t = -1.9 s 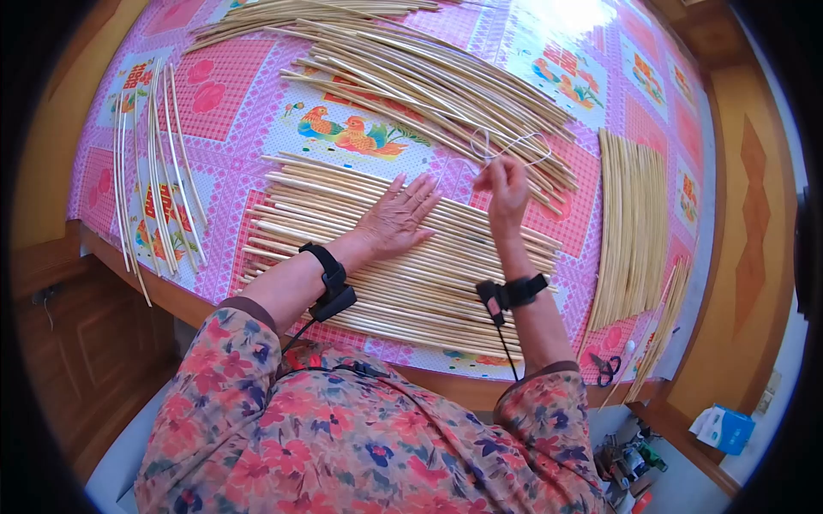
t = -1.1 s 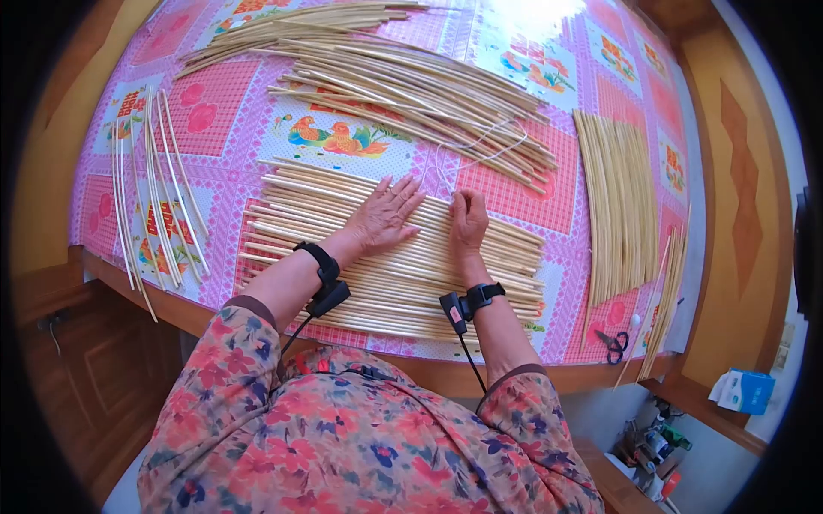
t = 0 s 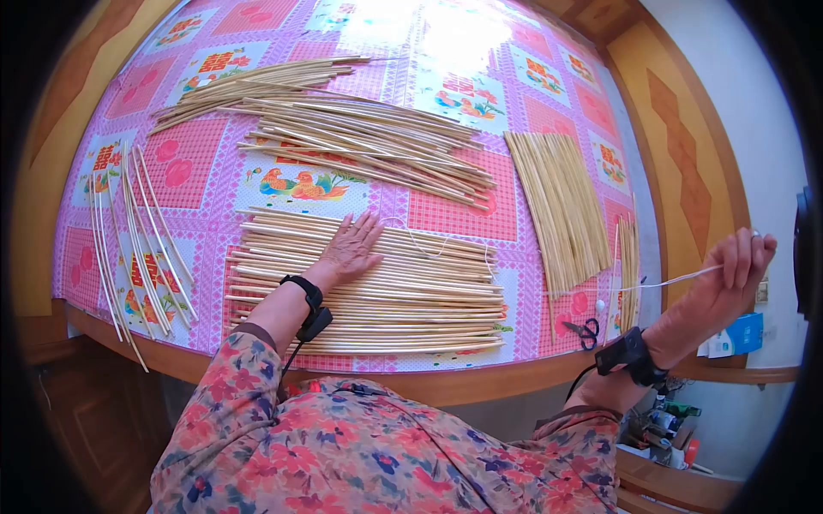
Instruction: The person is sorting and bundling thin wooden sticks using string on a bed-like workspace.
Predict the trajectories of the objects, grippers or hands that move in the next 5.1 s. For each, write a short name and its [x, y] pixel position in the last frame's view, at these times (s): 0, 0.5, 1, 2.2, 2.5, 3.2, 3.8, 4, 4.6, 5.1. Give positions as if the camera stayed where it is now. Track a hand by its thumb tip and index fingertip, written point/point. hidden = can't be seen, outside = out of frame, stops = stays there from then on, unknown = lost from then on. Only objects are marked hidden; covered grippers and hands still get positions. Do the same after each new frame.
white string: [514, 280] [564, 197] [577, 354] [407, 271] [406, 276] [409, 288] stops

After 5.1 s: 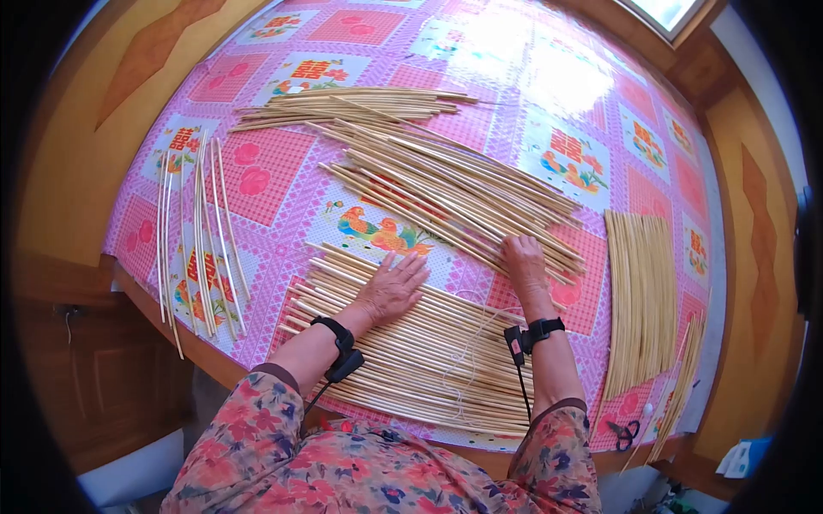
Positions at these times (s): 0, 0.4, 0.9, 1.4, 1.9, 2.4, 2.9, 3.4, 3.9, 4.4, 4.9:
thin wooden stick: [444, 236] [446, 228] [387, 266] [325, 315] [317, 329] [349, 358] [362, 365] [364, 360] [380, 357] [379, 372] [387, 366]
thin wooden stick: [446, 230] [448, 222] [361, 243] [309, 299] [313, 322] [345, 353] [361, 361] [361, 355] [371, 347] [371, 362] [385, 358]
left hand: [418, 292]/[426, 267] [420, 291]/[426, 264] [393, 264]/[417, 254] [332, 336]/[357, 334] [327, 327]/[346, 327] [314, 330]/[334, 328] [326, 339]/[345, 337] [338, 349]/[356, 345] [334, 346]/[355, 343] [366, 358]/[387, 354] [369, 358]/[394, 346]
right hand: [508, 246]/[508, 242] [513, 246]/[514, 243] [482, 336]/[481, 328] [451, 375]/[446, 371] [467, 382]/[472, 370] [502, 393]/[490, 375] [507, 394]/[495, 383] [515, 387]/[508, 380] [526, 387]/[519, 382] [413, 384]/[418, 373] [410, 375]/[416, 371]

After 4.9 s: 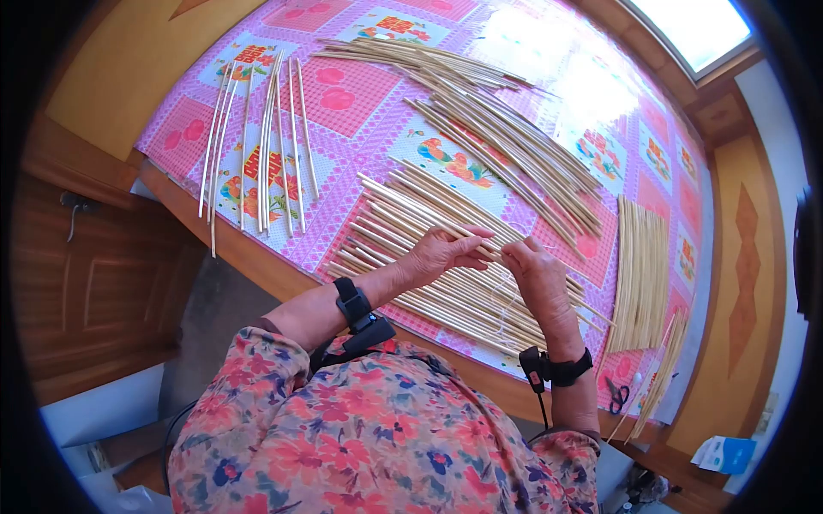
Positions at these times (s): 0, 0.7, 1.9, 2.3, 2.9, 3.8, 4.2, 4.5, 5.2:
thin wooden stick: [486, 247] [485, 237] [499, 246] [500, 242] [503, 233] [492, 197] [485, 206] [488, 209] [486, 202]
thin wooden stick: [486, 239] [582, 202] [484, 232] [488, 232] [491, 226] [498, 187] [507, 170] [511, 172] hidden
left hand: [476, 235]/[492, 232] [477, 224]/[492, 219] [456, 215]/[465, 214] [455, 210]/[461, 208] [446, 197]/[454, 197] [464, 173]/[473, 176] [453, 182]/[461, 186] [454, 183]/[461, 187] [457, 178]/[463, 178]
right hand: [507, 254]/[510, 253] [624, 230]/[622, 221] [561, 275]/[554, 266] [561, 266]/[555, 260] [557, 254]/[548, 248] [531, 202]/[532, 196] [529, 183]/[529, 180] [530, 183]/[530, 184] [540, 176]/[542, 175]

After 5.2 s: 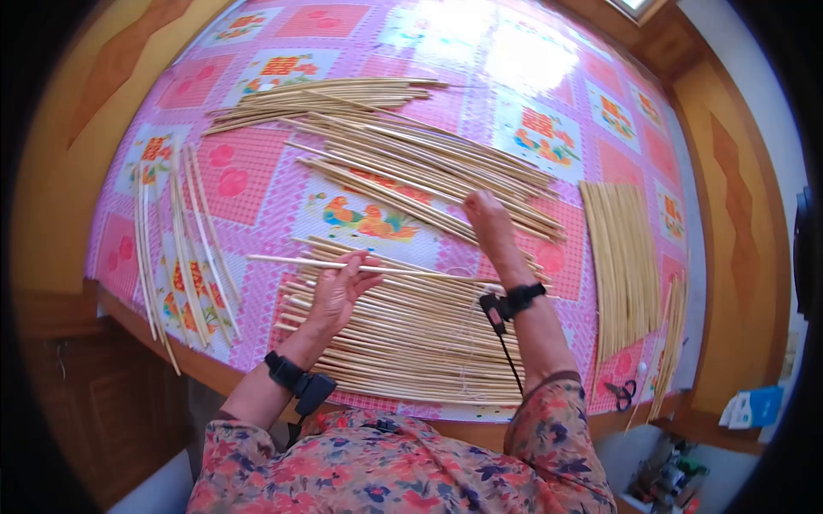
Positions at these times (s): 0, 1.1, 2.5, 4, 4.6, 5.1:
thin wooden stick: [399, 271] [403, 332] [423, 344] [397, 320] [402, 321] [424, 323]
thin wooden stick: [427, 186] [402, 324] [420, 335] [398, 313] [403, 317] [424, 315]
left hand: [355, 256]/[366, 250] [385, 331]/[402, 325] [320, 319]/[330, 311] [267, 293]/[291, 288] [278, 285]/[296, 287] [272, 273]/[284, 272]
right hand: [467, 205]/[469, 204] [500, 347]/[501, 341] [548, 346]/[534, 336] [549, 338]/[541, 334] [550, 336]/[543, 333] [547, 330]/[538, 328]

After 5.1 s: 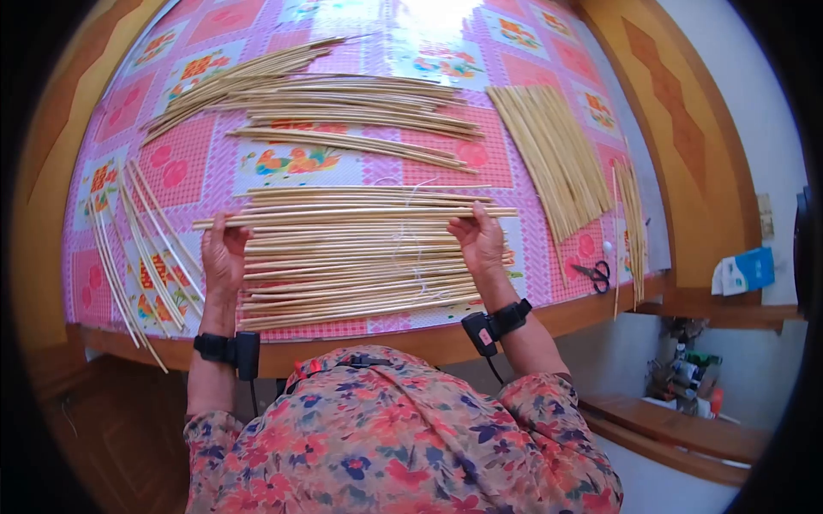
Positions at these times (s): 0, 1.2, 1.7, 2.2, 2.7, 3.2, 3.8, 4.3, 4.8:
thin wooden stick: [355, 217] [344, 219] [341, 218] [347, 219] [361, 171] [356, 182] [369, 180] [357, 181] [353, 183]
thin wooden stick: [355, 212] [343, 212] [341, 212] [346, 211] [362, 166] [356, 177] [369, 176] [358, 178] [354, 179]
left hand: [217, 215]/[227, 211] [298, 208]/[303, 205] [303, 208]/[307, 203] [306, 208]/[313, 204] [342, 228]/[344, 210] [358, 215]/[355, 183] stops
right hand: [478, 202]/[469, 203] [481, 204]/[471, 203] [393, 226]/[391, 205] [380, 222]/[374, 208] [381, 171]/[379, 163] [373, 179]/[367, 172] stops

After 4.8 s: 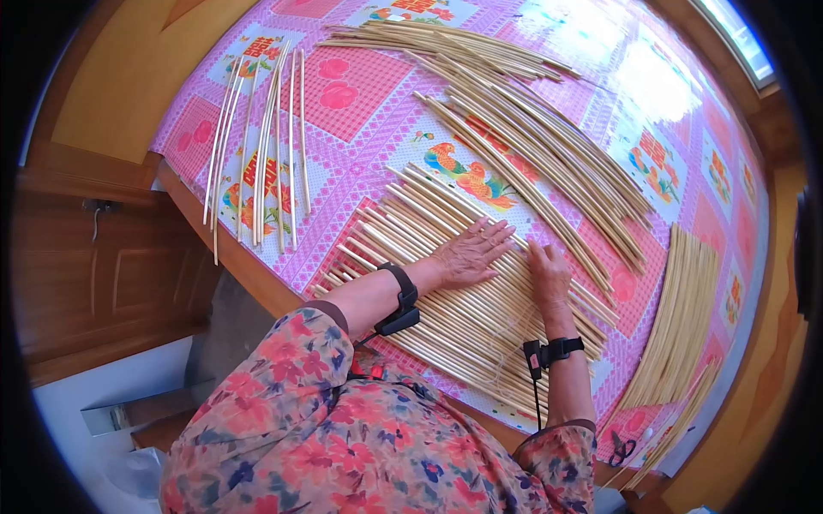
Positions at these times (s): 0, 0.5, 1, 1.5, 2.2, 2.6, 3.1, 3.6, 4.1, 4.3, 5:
white string: [507, 337] [507, 337] [507, 337] [507, 337] [507, 337] [507, 337] [507, 337] [507, 337] [507, 337] [507, 337] [523, 318]
thin wooden stick: [512, 240] [521, 243] [534, 253] [524, 247] [520, 236] [518, 242] [522, 246] [545, 270] [527, 306] [510, 297] [522, 252]
thin wooden stick: [516, 236] [524, 240] [538, 250] [527, 243] [523, 234] [521, 239] [525, 241] [548, 264] [529, 302] [512, 293] [521, 247]
right hand: [531, 252]/[532, 239] [535, 254]/[534, 240] [539, 258]/[541, 246] [533, 256]/[536, 242] [537, 252]/[538, 241] [534, 253]/[535, 243] [535, 254]/[536, 243] [554, 276]/[552, 258] [526, 314]/[524, 298] [538, 316]/[540, 304] [580, 268]/[584, 268]

